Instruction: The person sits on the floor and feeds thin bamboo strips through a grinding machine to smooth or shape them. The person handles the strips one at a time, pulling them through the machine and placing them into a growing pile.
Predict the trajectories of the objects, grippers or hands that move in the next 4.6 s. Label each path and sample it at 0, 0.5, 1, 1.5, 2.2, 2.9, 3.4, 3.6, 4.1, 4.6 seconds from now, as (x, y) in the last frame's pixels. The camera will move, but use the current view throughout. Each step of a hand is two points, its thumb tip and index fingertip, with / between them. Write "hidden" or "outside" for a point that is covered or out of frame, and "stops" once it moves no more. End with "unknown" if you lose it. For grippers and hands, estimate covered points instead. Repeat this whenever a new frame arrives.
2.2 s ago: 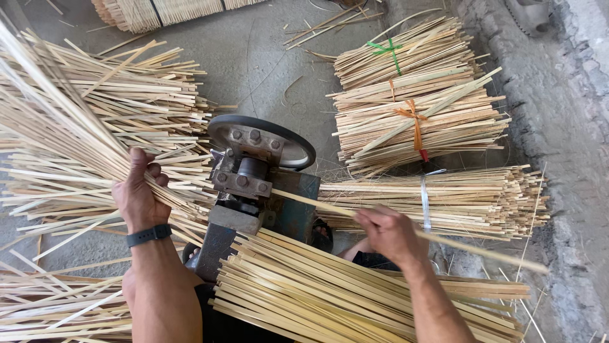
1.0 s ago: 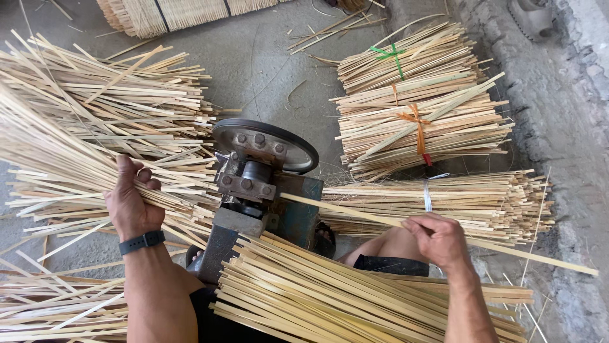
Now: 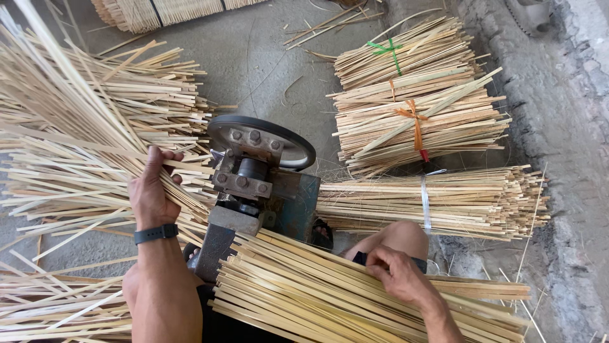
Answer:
bunch of thin bamboo strips: (90, 131) (80, 140) (92, 133) (97, 131) (71, 141) (97, 130) (85, 125) (92, 133) (89, 136) (79, 141)
thin bamboo strip: hidden (401, 265) (424, 230) (215, 173) hidden hidden hidden hidden hidden hidden
thin bamboo strip: hidden hidden (386, 261) (390, 262) (367, 214) (88, 142) hidden hidden hidden hidden
thin bamboo strip: hidden hidden hidden hidden hidden (396, 256) (358, 209) (282, 192) (89, 139) hidden
left hand: (152, 148)/(156, 151) (134, 150)/(140, 156) (163, 149)/(153, 147) (166, 150)/(170, 151) (125, 151)/(140, 159) (157, 149)/(164, 151) (158, 149)/(152, 151) (169, 151)/(161, 148) (163, 151)/(166, 150) (137, 151)/(145, 157)
right hand: (366, 272)/(369, 270) (372, 262)/(368, 259) (381, 225)/(381, 218) (360, 264)/(361, 255) (361, 221)/(360, 212) (378, 253)/(374, 255) (354, 221)/(356, 208) (349, 250)/(346, 241) (360, 275)/(358, 270) (363, 283)/(364, 274)

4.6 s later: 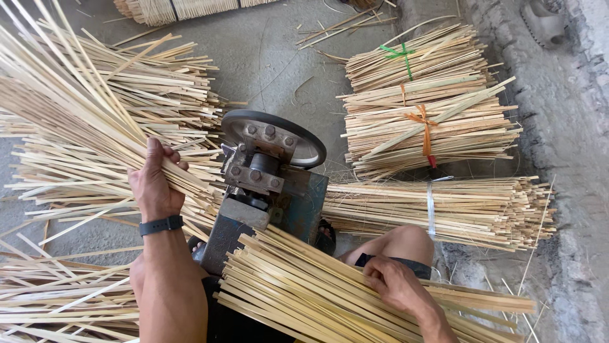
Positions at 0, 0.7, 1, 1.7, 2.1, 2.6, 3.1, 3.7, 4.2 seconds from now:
bunch of thin bamboo strips: (95, 126) (105, 123) (119, 121) (117, 121) (111, 119) (105, 114) (113, 118) (98, 121) (103, 122)
thin bamboo strip: hidden (419, 248) (430, 235) (248, 176) (101, 128) hidden hidden hidden hidden
thin bamboo strip: hidden hidden hidden hidden (426, 269) (389, 220) (179, 150) hidden hidden
thin bamboo strip: hidden hidden hidden hidden hidden hidden hidden (432, 272) (428, 251)
left hand: (151, 139)/(158, 145) (165, 144)/(162, 143) (186, 148)/(178, 150) (186, 145)/(184, 145) (173, 140)/(179, 143) (169, 141)/(161, 139) (176, 141)/(178, 141) (146, 140)/(157, 148) (162, 141)/(158, 142)
right hand: (366, 283)/(368, 274) (401, 246)/(399, 245) (393, 225)/(394, 224) (358, 267)/(357, 257) (382, 260)/(378, 260) (364, 224)/(361, 215) (361, 273)/(358, 268) (372, 265)/(369, 260) (392, 240)/(388, 235)

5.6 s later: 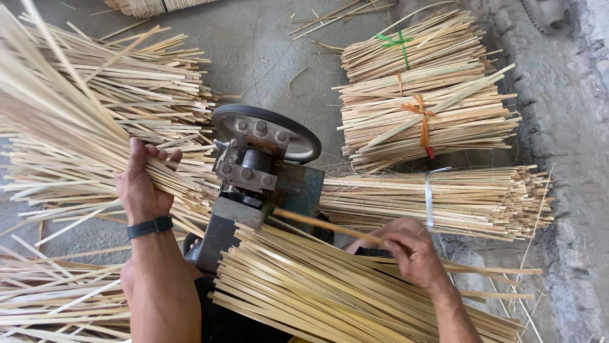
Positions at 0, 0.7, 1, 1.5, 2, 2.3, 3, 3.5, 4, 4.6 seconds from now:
bunch of thin bamboo strips: (76, 129) (98, 125) (100, 124) (80, 129) (99, 126) (71, 134) (98, 128) (74, 133) (92, 127) (77, 130)
thin bamboo strip: (409, 248) (256, 181) (92, 125) hidden hidden hidden hidden hidden hidden hidden
thin bamboo strip: hidden hidden (417, 247) (349, 205) (82, 126) hidden hidden hidden hidden hidden
thin bamboo strip: hidden hidden hidden hidden (408, 259) (417, 231) (90, 124) hidden hidden hidden
thin bamboo strip: hidden hidden hidden hidden hidden hidden (425, 272) (440, 241) (249, 179) hidden
left hand: (132, 141)/(143, 145) (173, 144)/(165, 140) (165, 142)/(163, 138) (146, 146)/(142, 143) (169, 142)/(173, 143) (121, 145)/(134, 150) (168, 144)/(170, 143) (130, 143)/(141, 150) (166, 147)/(165, 143) (134, 143)/(146, 150)
right hand: (384, 243)/(380, 240) (356, 268)/(354, 257) (386, 243)/(381, 238) (340, 236)/(339, 226) (374, 248)/(371, 244) (361, 219)/(359, 213) (356, 264)/(353, 264) (381, 222)/(376, 217) (342, 257)/(338, 251) (383, 230)/(381, 229)

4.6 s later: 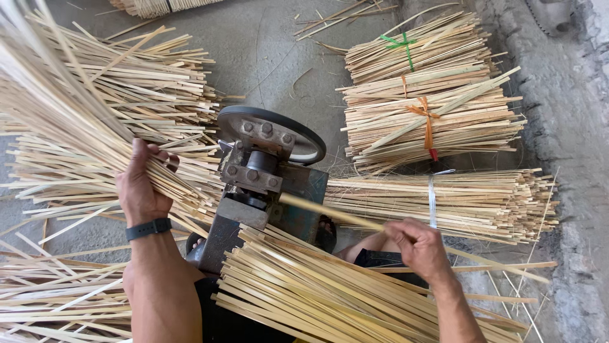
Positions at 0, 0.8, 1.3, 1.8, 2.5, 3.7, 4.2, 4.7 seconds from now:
bunch of thin bamboo strips: (81, 129) (101, 126) (75, 135) (99, 123) (82, 123) (80, 123) (103, 123) (77, 132)
thin bamboo strip: (414, 238) (182, 154) hidden hidden hidden hidden hidden hidden
thin bamboo strip: hidden (401, 273) (375, 213) (180, 153) hidden hidden hidden hidden
thin bamboo strip: hidden hidden hidden (390, 272) (354, 208) hidden hidden hidden
thin bamboo strip: hidden hidden hidden hidden hidden (407, 225) (195, 158) hidden
thin bamboo strip: hidden hidden hidden hidden hidden hidden (409, 266) (387, 218)
left hand: (137, 142)/(150, 149) (170, 143)/(174, 142) (137, 143)/(140, 146) (172, 144)/(170, 141) (157, 148)/(149, 144) (156, 148)/(147, 143) (171, 145)/(174, 143) (132, 144)/(136, 148)
right hand: (386, 231)/(383, 230) (364, 266)/(361, 263) (355, 214)/(353, 208) (360, 268)/(357, 265) (351, 230)/(351, 218) (371, 218)/(369, 212) (374, 259)/(368, 254) (362, 226)/(363, 214)

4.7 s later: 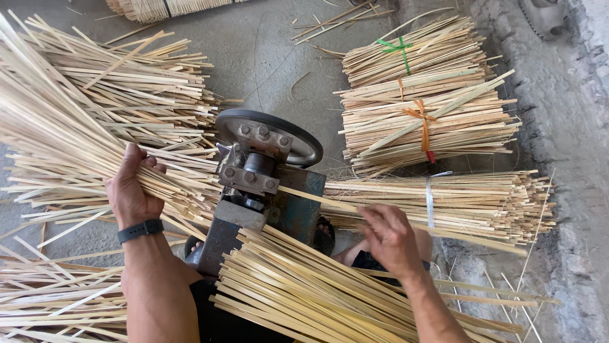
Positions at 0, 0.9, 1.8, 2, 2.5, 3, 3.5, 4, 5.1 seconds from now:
bunch of thin bamboo strips: (76, 133) (79, 130) (100, 124) (84, 119) (94, 124) (98, 119) (81, 133) (101, 120) (95, 125)
thin bamboo strip: hidden (419, 258) (160, 142) hidden hidden hidden hidden hidden hidden
thin bamboo strip: hidden hidden (423, 256) (444, 244) (280, 186) (112, 134) hidden hidden hidden
thin bamboo strip: hidden hidden hidden hidden hidden (403, 264) (436, 243) (265, 185) hidden
thin bamboo strip: hidden hidden hidden hidden hidden (403, 267) (407, 237) (393, 241) (298, 194)
left hand: (131, 145)/(135, 149) (140, 144)/(146, 147) (168, 145)/(173, 142) (147, 143)/(153, 146) (164, 146)/(161, 140) (161, 142)/(166, 142) (146, 147)/(146, 147) (172, 144)/(168, 139) (167, 148)/(167, 143)
right hand: (361, 225)/(362, 213) (387, 248)/(381, 243) (392, 249)/(388, 246) (397, 230)/(395, 225) (348, 257)/(347, 249) (368, 259)/(365, 255) (392, 229)/(389, 224) (375, 247)/(402, 202) (359, 251)/(360, 238)

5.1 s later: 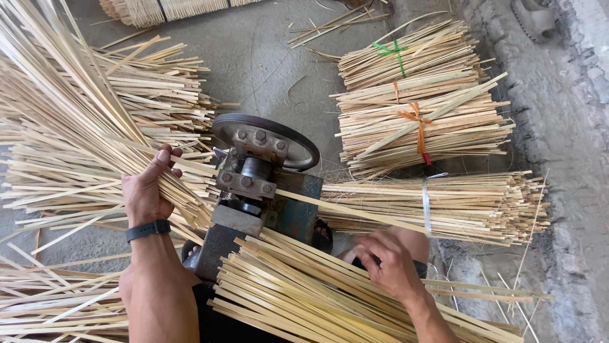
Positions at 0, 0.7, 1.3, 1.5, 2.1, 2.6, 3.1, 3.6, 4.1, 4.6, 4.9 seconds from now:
bunch of thin bamboo strips: (90, 129) (69, 125) (95, 126) (97, 122) (76, 128) (98, 124) (90, 128) (116, 143) (74, 153) outside outside
thin bamboo strip: hidden (434, 244) (217, 170) (110, 129) hidden hidden hidden hidden hidden hidden hidden
thin bamboo strip: hidden hidden hidden (420, 288) (420, 275) (410, 233) (261, 188) hidden hidden hidden hidden
left hand: (164, 151)/(164, 146) (123, 144)/(134, 149) (161, 147)/(159, 141) (162, 149)/(160, 143) (138, 153)/(141, 150) (164, 157)/(163, 150) (162, 159)/(159, 157) (161, 158)/(164, 156) (141, 172)/(137, 171) outside outside
right hand: (357, 252)/(357, 240) (396, 233)/(396, 230) (356, 279)/(355, 269) (359, 274)/(359, 263) (372, 265)/(369, 260) (336, 213)/(335, 209) (347, 219)/(363, 187) (354, 252)/(356, 238) (343, 263)/(343, 250) (322, 262)/(322, 249) (331, 254)/(332, 242)

